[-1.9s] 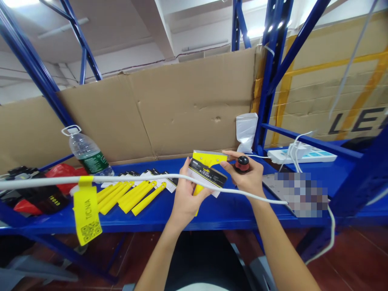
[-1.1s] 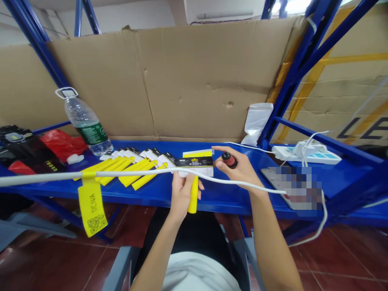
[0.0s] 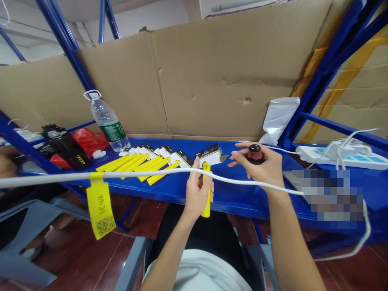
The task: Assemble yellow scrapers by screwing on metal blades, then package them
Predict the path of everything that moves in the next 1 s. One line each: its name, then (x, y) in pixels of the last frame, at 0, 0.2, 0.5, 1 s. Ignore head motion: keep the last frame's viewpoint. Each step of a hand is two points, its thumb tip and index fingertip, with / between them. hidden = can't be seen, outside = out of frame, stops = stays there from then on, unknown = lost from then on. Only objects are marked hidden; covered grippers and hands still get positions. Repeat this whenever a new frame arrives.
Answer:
yellow scraper: (207, 182) (197, 190) (194, 190) (203, 202)
black and white card sleeve: (209, 155) (192, 160) (189, 160) (214, 171)
red and black screwdriver: (255, 155) (252, 158) (248, 159) (236, 170)
left hand: (214, 171)/(202, 159) (200, 165)/(200, 179) (193, 162)/(196, 182) (211, 173)/(207, 193)
right hand: (230, 151)/(235, 147) (229, 154)/(233, 149) (226, 157)/(229, 152) (220, 175)/(213, 157)

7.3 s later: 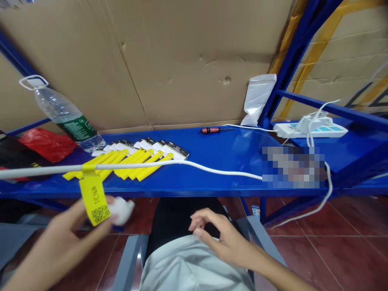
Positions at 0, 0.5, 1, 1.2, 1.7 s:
crumpled white tissue: hidden (197, 225) (195, 220) (195, 221) (194, 214)
right hand: (196, 231)/(192, 223) (200, 232)/(202, 221) (202, 224)/(203, 222) (203, 221)/(204, 223) (202, 218)/(206, 220)

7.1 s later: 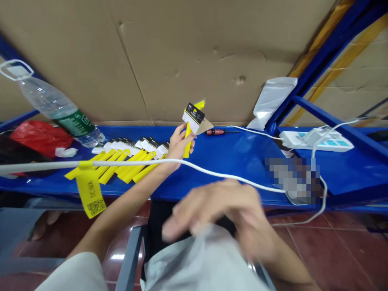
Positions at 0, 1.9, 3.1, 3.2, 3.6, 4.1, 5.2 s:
yellow scraper: (190, 133) (218, 137) (236, 133) (234, 133) (213, 142) (196, 144) (196, 151)
black and white card sleeve: (193, 117) (220, 159) (211, 157) stops
red and black screwdriver: (217, 132) (217, 132) (217, 132) (217, 132) (212, 131) (207, 130) (213, 121)
left hand: (199, 132)/(189, 124) (213, 143)/(208, 150) (202, 137)/(195, 128) (204, 137)/(198, 130) (221, 150)/(216, 145) (204, 133)/(199, 137) (199, 131)/(200, 146)
right hand: (235, 250)/(192, 231) (224, 119)/(225, 126) (248, 111)/(241, 113) (246, 113)/(239, 115) (222, 123)/(217, 127) (203, 128)/(204, 126) (208, 119)/(209, 116)

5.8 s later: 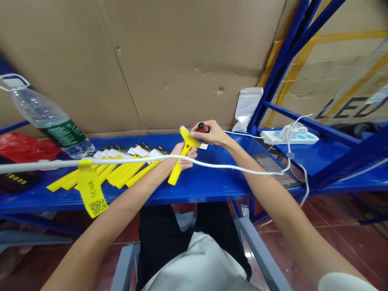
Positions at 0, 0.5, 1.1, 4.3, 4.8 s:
yellow scraper: (183, 153) (188, 147) (190, 159) (178, 159) (178, 159)
red and black screwdriver: (203, 129) (209, 126) (218, 123) (208, 131) (207, 130)
left hand: (193, 140)/(188, 149) (193, 138)/(193, 139) (199, 151)/(202, 147) unknown

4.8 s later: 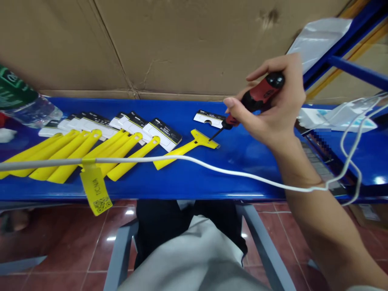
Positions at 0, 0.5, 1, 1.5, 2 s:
red and black screwdriver: (250, 102) (244, 106) (247, 109) (252, 108) (255, 108)
right hand: (225, 106)/(250, 86) (220, 111)/(239, 88) (224, 107)/(245, 90) (232, 105)/(250, 93) (230, 117)/(245, 90)

